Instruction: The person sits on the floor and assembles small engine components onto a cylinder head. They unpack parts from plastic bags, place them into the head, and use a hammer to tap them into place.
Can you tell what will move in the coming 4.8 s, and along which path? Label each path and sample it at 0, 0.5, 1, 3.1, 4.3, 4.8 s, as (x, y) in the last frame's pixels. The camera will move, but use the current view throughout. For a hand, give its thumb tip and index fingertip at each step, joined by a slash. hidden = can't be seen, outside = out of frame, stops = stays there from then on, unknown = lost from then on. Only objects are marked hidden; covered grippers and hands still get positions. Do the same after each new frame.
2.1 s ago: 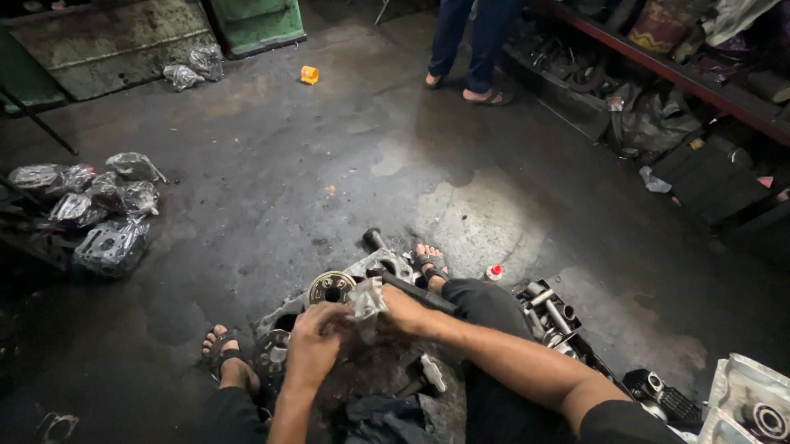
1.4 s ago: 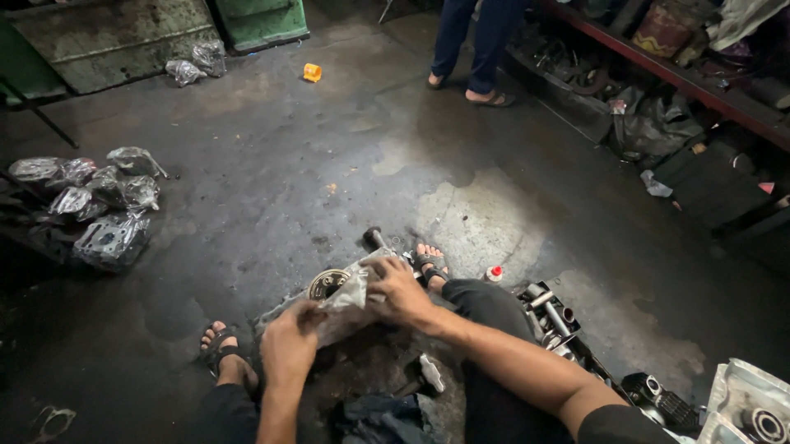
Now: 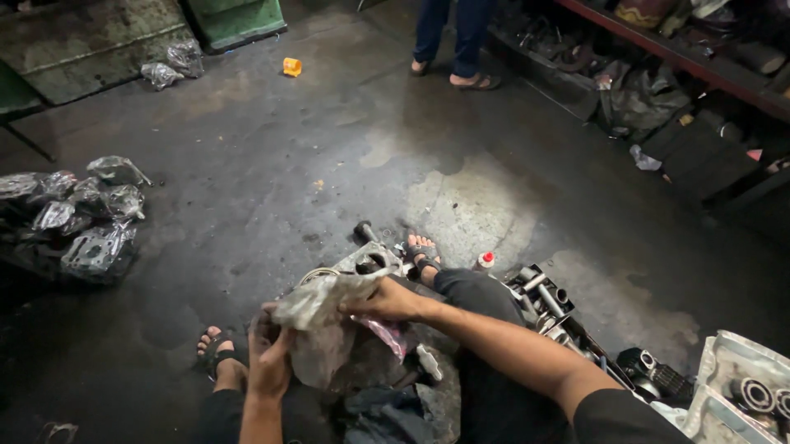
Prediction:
crumpled clear plastic bag: (321, 321) (319, 330) (192, 435) hidden hidden hidden
small pink plastic parts packet: (383, 332) (383, 332) (383, 332) (352, 338) hidden hidden
left hand: (294, 321)/(289, 304) (351, 339)/(338, 302) (201, 429)/(154, 402) outside (327, 295)/(321, 302) (303, 301)/(310, 314)
right hand: (347, 308)/(341, 303) (351, 329)/(340, 321) (347, 316)/(338, 296) (345, 303)/(341, 297) outside outside

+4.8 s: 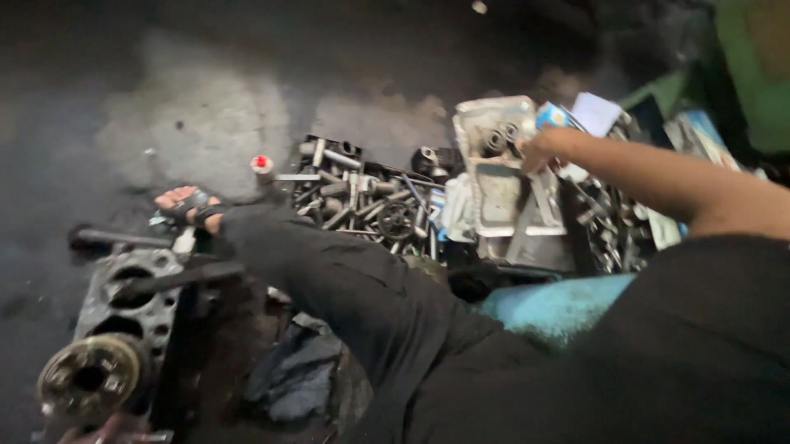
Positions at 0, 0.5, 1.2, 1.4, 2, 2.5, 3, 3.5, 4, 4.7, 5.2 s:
small pink plastic parts packet: hidden outside outside (52, 431) (63, 442) outside outside (99, 410) (61, 382) (68, 378) (106, 353)
short flat metal blade: hidden (518, 183) (305, 198) (250, 231) (92, 323) (80, 410) (101, 317) (131, 342) (112, 323) (114, 348) (105, 317)
left hand: (69, 381)/(102, 376) outside/(104, 418) outside/(22, 413) (15, 437)/(22, 414) (28, 441)/(39, 435) (49, 438)/(67, 435) outside (65, 415)/(61, 411) (111, 377)/(87, 390) (113, 367)/(82, 375) (111, 366)/(95, 373)
right hand: (522, 175)/(533, 173) (516, 168)/(530, 173) (312, 155)/(292, 158) (155, 341)/(130, 343) (91, 335)/(62, 321) (120, 389)/(78, 401) (141, 326)/(130, 317) (126, 371)/(124, 367) (119, 352)/(134, 340) (130, 356)/(109, 348) (136, 316)/(118, 307)

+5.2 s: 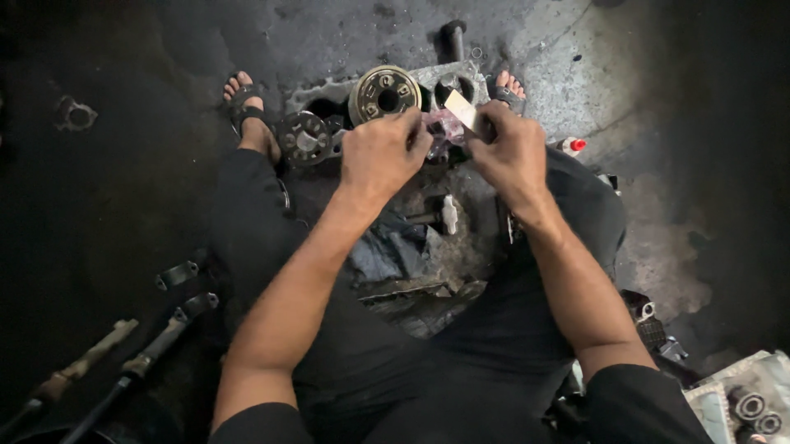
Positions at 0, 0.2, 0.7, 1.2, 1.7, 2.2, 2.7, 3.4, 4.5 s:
small pink plastic parts packet: (442, 128) (440, 121) (401, 146) (341, 181) (377, 157) (389, 140) (390, 141) (321, 102) (317, 117)
short flat metal blade: (464, 112) (470, 108) (533, 161) outside hidden hidden hidden hidden hidden
left hand: (427, 135)/(418, 126) (415, 120)/(405, 110) (376, 100)/(411, 119) (333, 111)/(376, 157) (336, 94)/(386, 121) (344, 105)/(386, 119) (339, 119)/(381, 128) (252, 90)/(295, 78) (253, 90)/(295, 91)
right hand: (469, 134)/(475, 118) (462, 125)/(472, 120) (526, 192)/(530, 167) (752, 439)/(757, 423) (587, 286)/(593, 241) (399, 168)/(386, 151) (412, 139)/(409, 131) (424, 114)/(420, 97) (404, 116)/(394, 104)

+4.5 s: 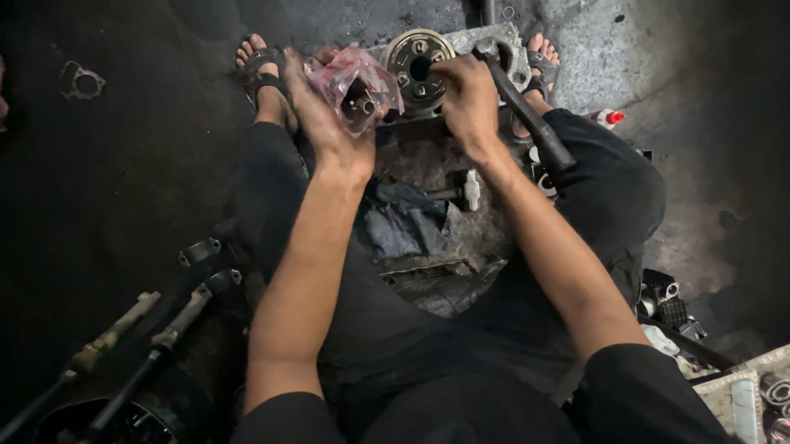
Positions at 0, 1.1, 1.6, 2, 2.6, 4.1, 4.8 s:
small pink plastic parts packet: (355, 86) (389, 99) (433, 123) (433, 112) (343, 73) (364, 56) (407, 70)
left hand: (286, 55)/(333, 57) (327, 60)/(367, 75) (387, 104)/(422, 111) (374, 88)/(413, 101) (264, 72)/(307, 60) (281, 35)/(325, 38) (325, 33)/(369, 44)
right hand: (442, 84)/(431, 71) (447, 94)/(448, 73) (439, 148)/(448, 135) (432, 132)/(442, 120) (472, 84)/(470, 73) (393, 76)/(411, 44) (457, 71)/(461, 52)

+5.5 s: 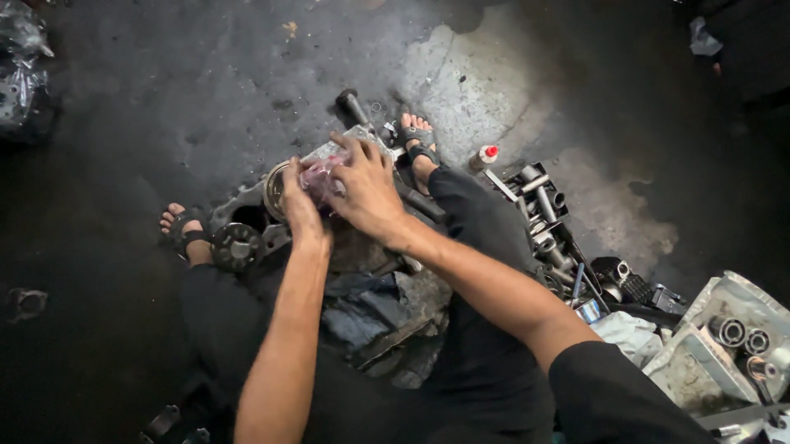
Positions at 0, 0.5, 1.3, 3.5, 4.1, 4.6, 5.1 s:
small pink plastic parts packet: (323, 179) (308, 181) (220, 225) hidden hidden hidden (294, 235)
left hand: (290, 163)/(314, 162) (267, 169)/(299, 161) (159, 231)/(194, 211) unknown
right hand: (329, 198)/(331, 180) (327, 176)/(327, 166) (311, 169)/(306, 164) unknown

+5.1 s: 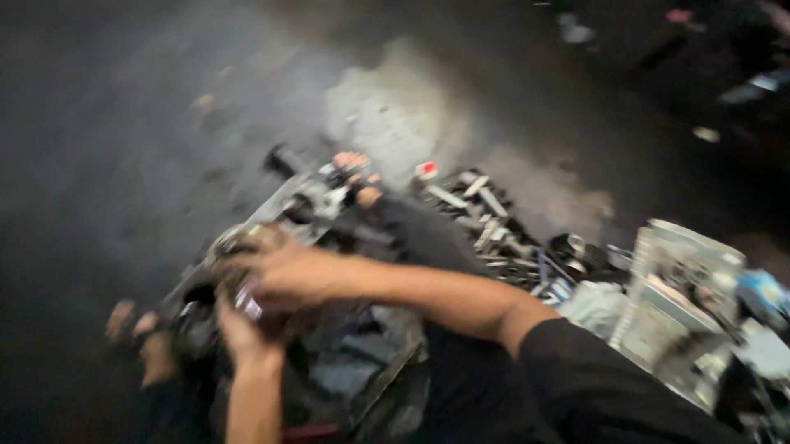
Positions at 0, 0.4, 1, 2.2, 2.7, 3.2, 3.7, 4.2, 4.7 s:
small pink plastic parts packet: (253, 302) (259, 280) (189, 280) (145, 322) (145, 326) (145, 327) (148, 327) (152, 329) (255, 277)
left hand: (224, 282)/(248, 259) (221, 273)/(261, 255) (125, 323)/(158, 283) (73, 360)/(109, 327) (70, 365)/(108, 331) (70, 365)/(110, 332) (70, 364)/(110, 332) (76, 360)/(117, 331) (185, 271)/(233, 250)
right hand: (261, 309)/(247, 295) (278, 292)/(253, 286) (254, 242)/(248, 235) (213, 279)/(201, 266) (218, 275)/(224, 262) (229, 268)/(210, 269) (232, 262)/(201, 269) (231, 278)/(218, 275) (254, 294)/(232, 252)

